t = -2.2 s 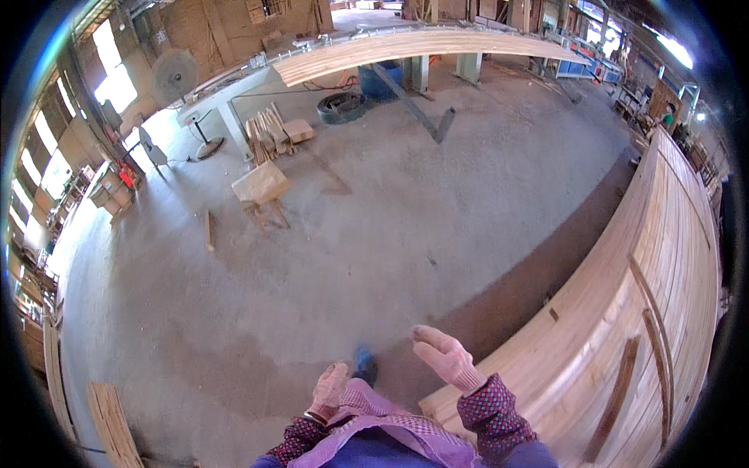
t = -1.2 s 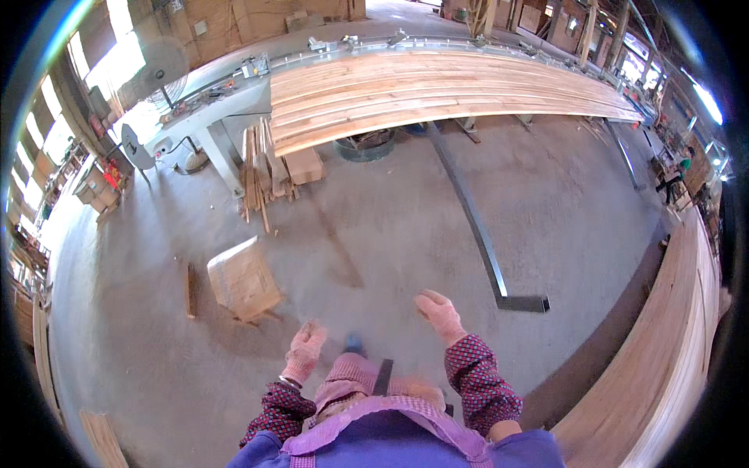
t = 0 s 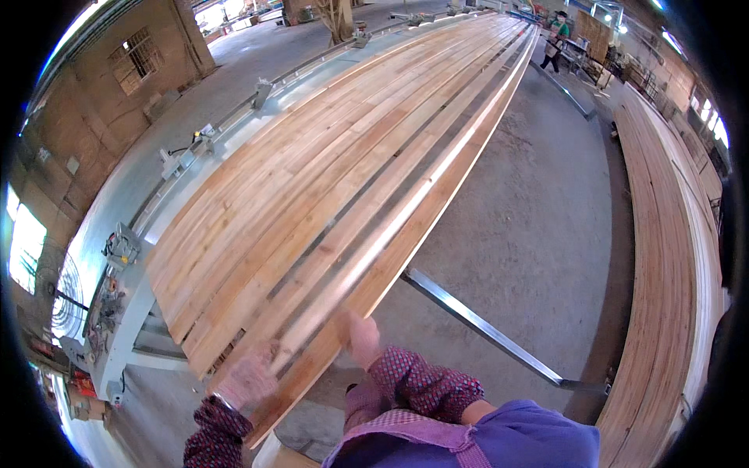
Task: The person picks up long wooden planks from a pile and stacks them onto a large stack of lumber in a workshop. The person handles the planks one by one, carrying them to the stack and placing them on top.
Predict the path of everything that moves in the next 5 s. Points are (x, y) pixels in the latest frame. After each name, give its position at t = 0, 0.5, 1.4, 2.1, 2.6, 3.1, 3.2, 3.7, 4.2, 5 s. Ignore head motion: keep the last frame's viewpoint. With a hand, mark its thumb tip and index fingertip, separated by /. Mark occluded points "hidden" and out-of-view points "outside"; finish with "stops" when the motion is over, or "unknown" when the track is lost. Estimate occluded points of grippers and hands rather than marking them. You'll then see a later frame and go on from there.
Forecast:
bundle of long wooden planks: (415, 205) (387, 227) (377, 232) (376, 226) (381, 225) (397, 200) (399, 195) (384, 240) (486, 333) (569, 431)
left hand: (275, 379)/(273, 353) (300, 394)/(286, 350) (277, 365)/(283, 336) (275, 347)/(283, 338) (231, 306)/(224, 285) (270, 349)/(278, 338) (269, 342)/(282, 345) (279, 326)/(313, 341) (428, 413)/(436, 408) unknown
right hand: (345, 309)/(343, 310) (329, 298)/(343, 296) (328, 285)/(340, 285) (327, 286)/(346, 287) (323, 287)/(338, 287) (328, 288)/(343, 289) (329, 289)/(344, 288) (331, 335)/(351, 333) (426, 447)/(387, 427) unknown

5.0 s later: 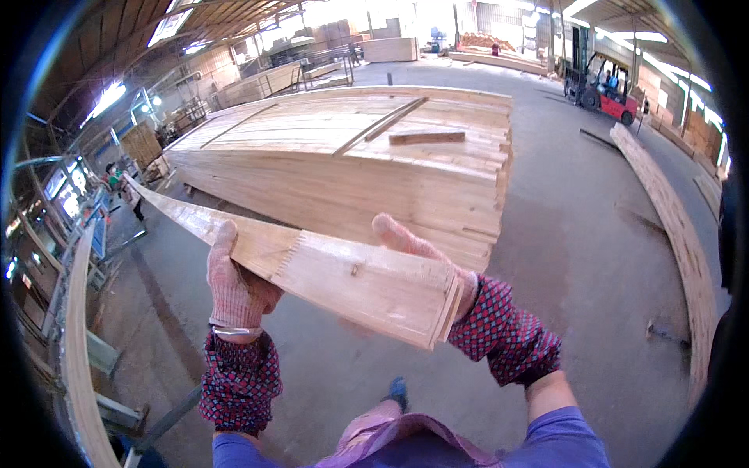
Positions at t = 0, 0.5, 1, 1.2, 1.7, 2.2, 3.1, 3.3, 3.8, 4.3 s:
bundle of long wooden planks: (240, 240) (270, 204) (333, 150) (354, 133) (366, 115) (396, 109) (424, 98) (429, 105) stops
left hand: (231, 218)/(253, 209) (354, 126)/(358, 131) (432, 73)/(432, 75) (442, 71)/(440, 74) (448, 75)/(448, 78) (464, 73)/(463, 76) (476, 75)/(473, 78) (482, 86)/(474, 92) (492, 96)/(486, 97) (495, 104)/(495, 105)
right hand: (388, 213)/(329, 267) (468, 120)/(441, 157) (499, 74)/(484, 89) (497, 74)/(485, 84) (487, 82)/(479, 90) (497, 77)/(489, 87) (505, 77)/(500, 86) (506, 87)/(503, 93) (499, 80)/(496, 84) (497, 96)/(497, 104)

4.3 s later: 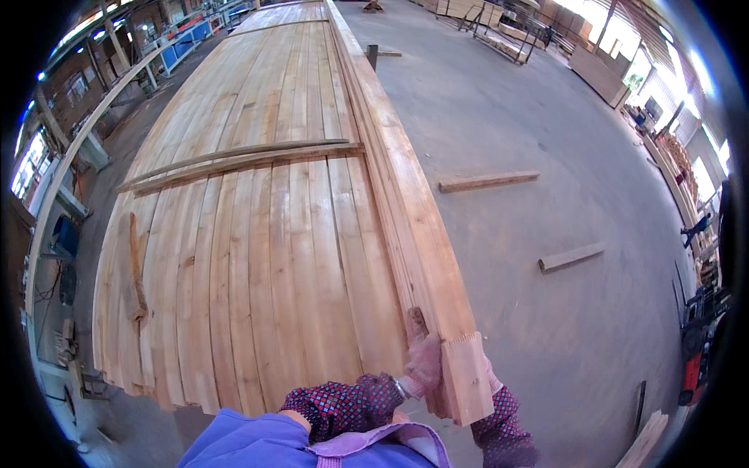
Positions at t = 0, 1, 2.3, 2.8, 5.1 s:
bundle of long wooden planks: (398, 175) (405, 124) (405, 124) (405, 124) hidden
left hand: (440, 341)/(444, 338) (322, 422)/(332, 406) (123, 394)/(125, 388) (120, 385)/(123, 363) (74, 335)/(80, 341)
right hand: (474, 338)/(442, 346) (494, 385)/(484, 373) (138, 293)/(154, 277) (134, 294)/(146, 279) (90, 309)/(95, 300)

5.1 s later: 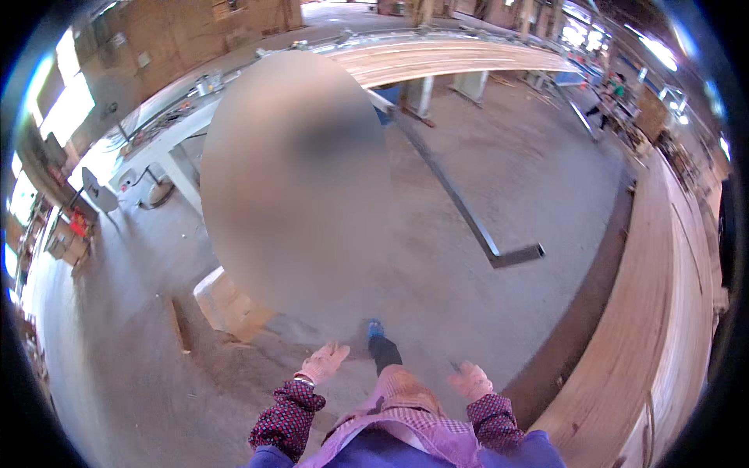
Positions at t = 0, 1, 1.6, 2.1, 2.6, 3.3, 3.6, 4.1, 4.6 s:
bundle of long wooden planks: hidden (370, 83) (375, 87) (401, 86) (398, 76) (394, 68) (393, 66) (401, 64) (400, 70)
left hand: (347, 352)/(333, 344) (286, 137)/(288, 130) (290, 125)/(289, 115) (296, 109)/(296, 103) (287, 114)/(289, 116) (283, 109)/(285, 114) (275, 118)/(281, 107) (283, 111)/(287, 108) (305, 110)/(308, 95)
right hand: (449, 378)/(462, 366) (344, 146)/(357, 133) (333, 129)/(338, 125) (337, 125)/(339, 119) (327, 118)/(325, 108) (326, 111)/(322, 93) (323, 111)/(321, 99) (323, 110)/(323, 101) (326, 106)/(323, 100)

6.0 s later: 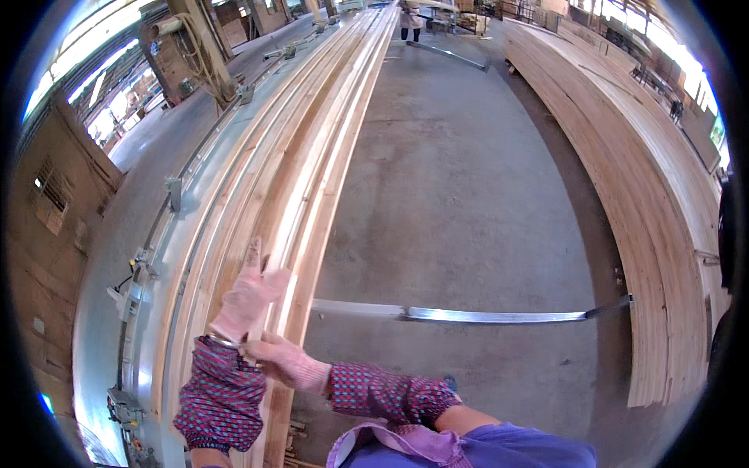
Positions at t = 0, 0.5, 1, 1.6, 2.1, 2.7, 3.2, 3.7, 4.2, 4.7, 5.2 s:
bundle of long wooden planks: (307, 193) (344, 192) (344, 192) (344, 192) (344, 192) (294, 252) (285, 252) (288, 240) (301, 224) (301, 234) (291, 225)
single thin wooden plank: (322, 222) (385, 212) (452, 218) (512, 212) (590, 190) (549, 187) stops
left hand: (286, 288)/(280, 256) (396, 354)/(369, 295) (429, 426)/(414, 386) (560, 382)/(547, 343) (624, 388)/(618, 370) (265, 367)/(233, 359) (234, 367)/(230, 369) (282, 392)/(265, 379) (291, 391)/(296, 385) (250, 370)/(243, 372) (251, 400)/(282, 404)
right hand: (256, 342)/(245, 340) (375, 287)/(365, 286) (438, 319)/(437, 320) (555, 269)/(552, 280) (645, 288)/(650, 287) (551, 293)/(554, 277) (313, 340)/(307, 345) (290, 344)/(297, 351) (286, 356)/(309, 354) (293, 351)/(312, 349) (297, 350)/(314, 350)

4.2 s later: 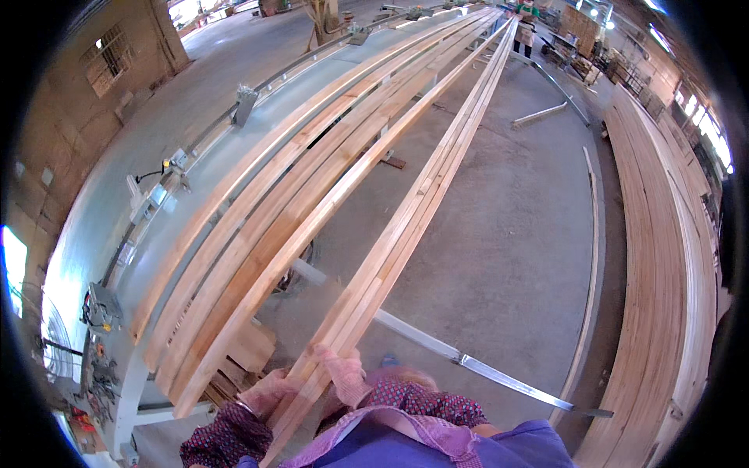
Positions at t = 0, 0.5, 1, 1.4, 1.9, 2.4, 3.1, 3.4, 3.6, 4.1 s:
bundle of long wooden planks: (407, 228) (395, 233) (392, 221) (394, 269) (445, 359) (569, 429) (654, 431) hidden hidden hidden
left hand: (306, 385)/(308, 373) (262, 337)/(251, 332) (255, 375)/(283, 385) (280, 376)/(312, 386) (354, 416)/(366, 414) outside/(538, 461) unknown
right hand: (317, 348)/(336, 348) (323, 342)/(339, 342) (325, 340)/(338, 342) (328, 354)/(342, 347) (319, 459)/(332, 445) outside unknown

